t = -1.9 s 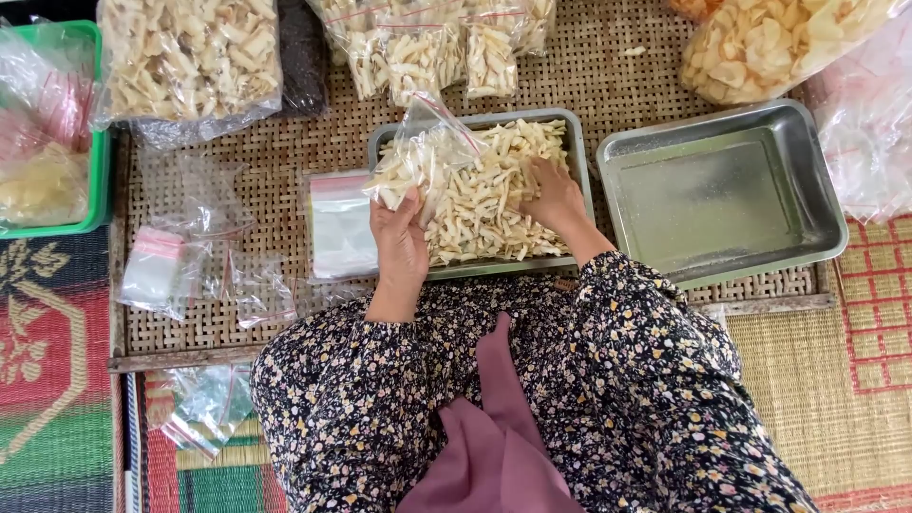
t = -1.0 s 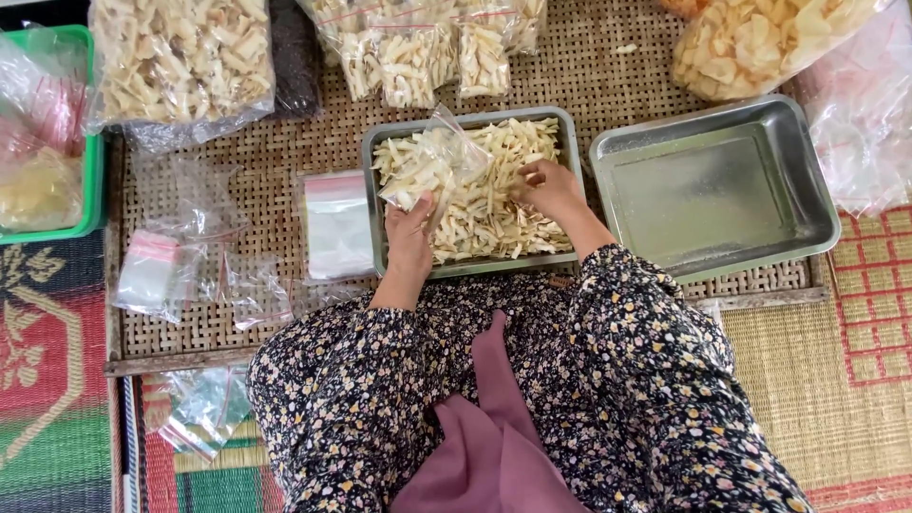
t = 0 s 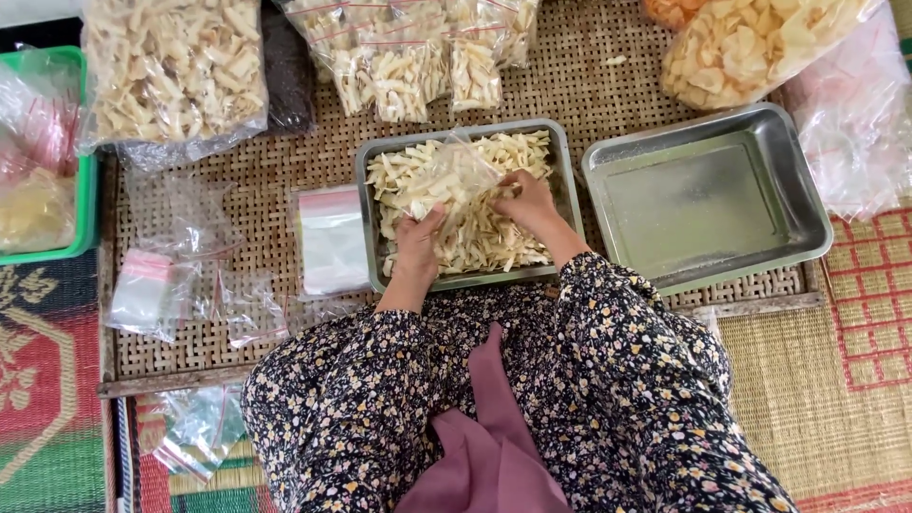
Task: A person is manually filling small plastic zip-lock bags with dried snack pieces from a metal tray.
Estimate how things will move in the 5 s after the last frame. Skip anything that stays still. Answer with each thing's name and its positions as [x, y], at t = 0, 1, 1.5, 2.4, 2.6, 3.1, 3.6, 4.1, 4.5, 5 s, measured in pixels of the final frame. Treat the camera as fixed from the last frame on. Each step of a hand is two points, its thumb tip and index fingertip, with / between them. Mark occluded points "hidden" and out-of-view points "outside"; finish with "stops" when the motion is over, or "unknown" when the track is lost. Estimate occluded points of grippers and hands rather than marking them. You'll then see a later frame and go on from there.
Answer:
small clear zip-lock bag of snack sticks: [450, 180] [418, 181] [414, 176] [433, 181] [441, 179] [419, 171] [417, 174] [420, 173] [430, 178] [435, 178]
left hand: [444, 205]/[435, 201] [403, 223]/[391, 208] [407, 212]/[394, 206] [420, 215]/[410, 210] [425, 216]/[417, 211] [406, 208]/[402, 208] [405, 211]/[400, 211] [407, 213]/[403, 212] [416, 211]/[405, 204] [420, 208]/[411, 204]
right hand: [488, 211]/[496, 189] [532, 245]/[539, 242] [470, 264]/[450, 230] [530, 171]/[525, 163] [521, 171]/[519, 168] [504, 244]/[509, 203] [524, 200]/[522, 197] [508, 193]/[508, 187] [516, 211]/[515, 210] [507, 150]/[511, 143]

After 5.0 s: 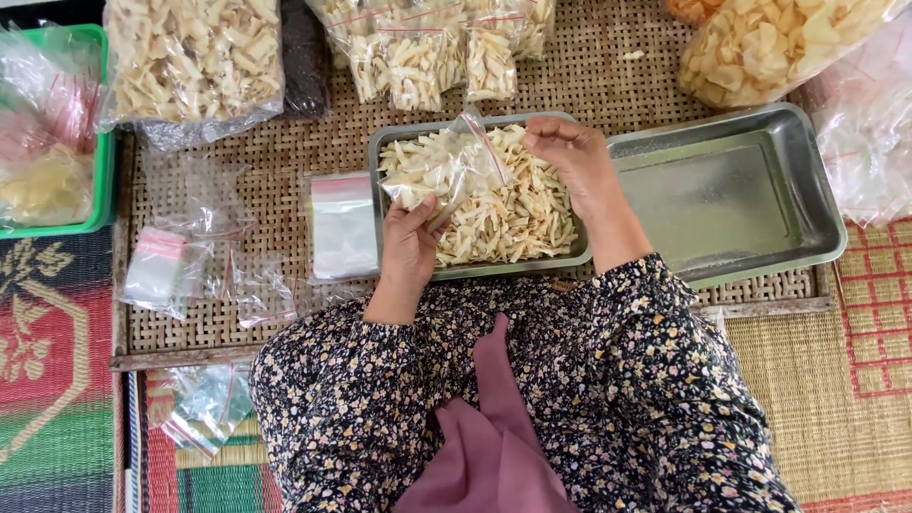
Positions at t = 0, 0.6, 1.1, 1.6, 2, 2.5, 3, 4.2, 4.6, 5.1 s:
small clear zip-lock bag of snack sticks: [447, 167] [458, 168] [422, 161] [405, 153] [420, 160] [436, 159] [463, 170] [472, 173] [467, 178] [441, 158]
left hand: [431, 196]/[422, 192] [446, 200]/[436, 192] [409, 195]/[388, 185] [391, 187]/[382, 185] [406, 186]/[389, 192] [416, 194]/[410, 185] [437, 197]/[432, 191] [447, 204]/[442, 191] [458, 208]/[449, 185] [417, 189]/[406, 174]
right hand: [521, 140]/[525, 134] [503, 167]/[505, 158] [502, 152]/[500, 122] [479, 229]/[469, 223] [513, 197]/[518, 192] [537, 174]/[529, 161] [529, 151]/[534, 144] [529, 161]/[523, 155] [490, 181]/[489, 174] [523, 140]/[520, 120]

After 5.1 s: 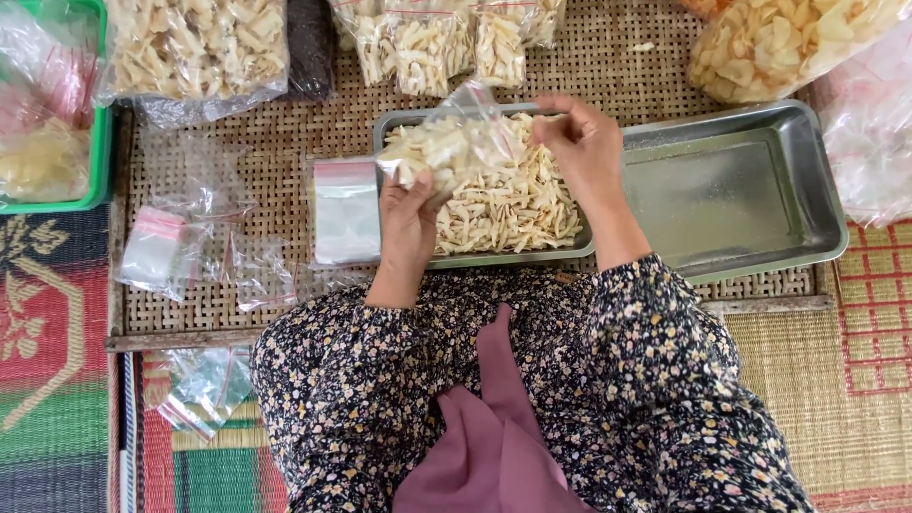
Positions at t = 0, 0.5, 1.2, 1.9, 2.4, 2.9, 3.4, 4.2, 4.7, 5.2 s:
small clear zip-lock bag of snack sticks: [449, 143] [437, 140] [435, 142] [435, 141] [433, 139] [432, 140] [446, 145] [475, 163] [462, 162] [426, 144]
broad pale snack piece: hidden hidden hidden hidden hidden hidden [524, 121] [493, 152] hidden hidden
left hand: [424, 174]/[413, 158] [414, 171]/[403, 160] [416, 174]/[402, 167] [417, 174]/[403, 164] [412, 168]/[397, 163] [413, 172]/[398, 168] [427, 175]/[409, 170] [461, 190]/[450, 167] [450, 186]/[439, 172] [415, 172]/[400, 166]
right hand: [535, 126]/[532, 106] [507, 219]/[517, 166] [534, 164]/[542, 162] [536, 168]/[533, 157] [502, 203]/[512, 168] [515, 185]/[521, 179] [547, 135]/[544, 127] [515, 162]/[508, 151] [502, 146]/[507, 142] [506, 225]/[501, 185]

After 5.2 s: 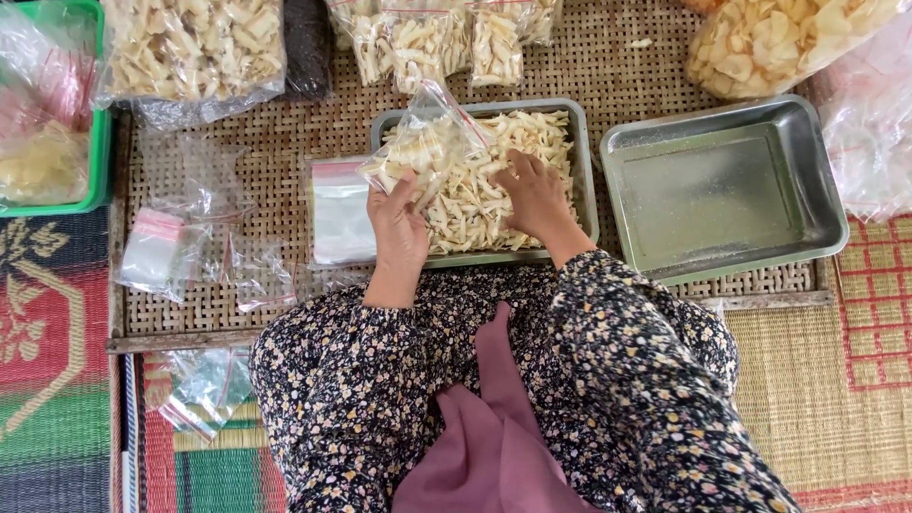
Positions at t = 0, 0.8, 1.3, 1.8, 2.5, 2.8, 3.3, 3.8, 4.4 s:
right hand: [505, 223]/[500, 183] [544, 169]/[543, 157] [550, 209]/[556, 213] [479, 227]/[478, 180] [509, 192]/[505, 179] [530, 176]/[528, 165] [547, 171]/[547, 161] [530, 183]/[529, 174] [537, 140]/[532, 132]

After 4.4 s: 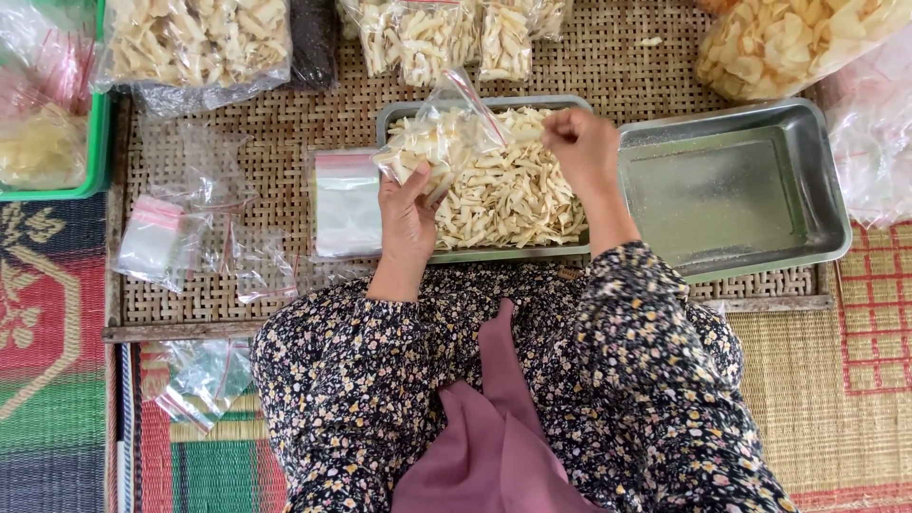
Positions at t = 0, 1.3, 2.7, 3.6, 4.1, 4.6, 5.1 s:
small clear zip-lock bag of snack sticks: [439, 134] [441, 133] [434, 135] [442, 135] [451, 141] [470, 153] [470, 156]
thin pale snack stick: hidden hidden hidden hidden [536, 114] [515, 127] hidden
left hand: [428, 162]/[411, 158] [427, 163]/[412, 155] [419, 161]/[401, 154] [426, 164]/[408, 160] [439, 167]/[423, 161] [455, 175]/[440, 162] [470, 181]/[456, 161]
right hand: [545, 137]/[540, 128] [517, 119]/[522, 105] [534, 179]/[534, 171] [546, 170]/[544, 160] [543, 119]/[549, 102] [523, 135]/[528, 125] [502, 151]/[505, 142]

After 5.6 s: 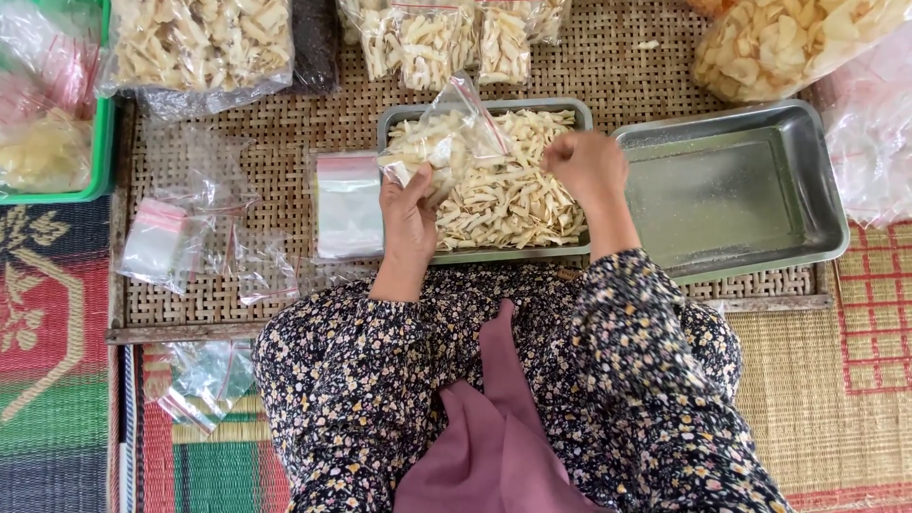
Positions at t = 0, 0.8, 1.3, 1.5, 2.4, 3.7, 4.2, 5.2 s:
small clear zip-lock bag of snack sticks: [445, 141] [443, 139] [444, 137] [444, 137] [449, 142] [465, 151] [470, 152] [450, 139]
thin pale snack stick: hidden hidden hidden hidden [527, 130] [497, 139] hidden hidden
left hand: [427, 165]/[410, 165] [428, 167]/[406, 166] [429, 164]/[408, 164] [429, 165]/[410, 163] [436, 163]/[414, 163] [461, 177]/[448, 163] [473, 184]/[458, 164] [439, 173]/[422, 161]
right hand: [544, 157]/[546, 157] [533, 188]/[535, 184] [522, 181]/[523, 173] [522, 180]/[523, 179] [541, 132]/[536, 123] [503, 149]/[504, 138] [502, 148]/[499, 127] [521, 209]/[549, 166]

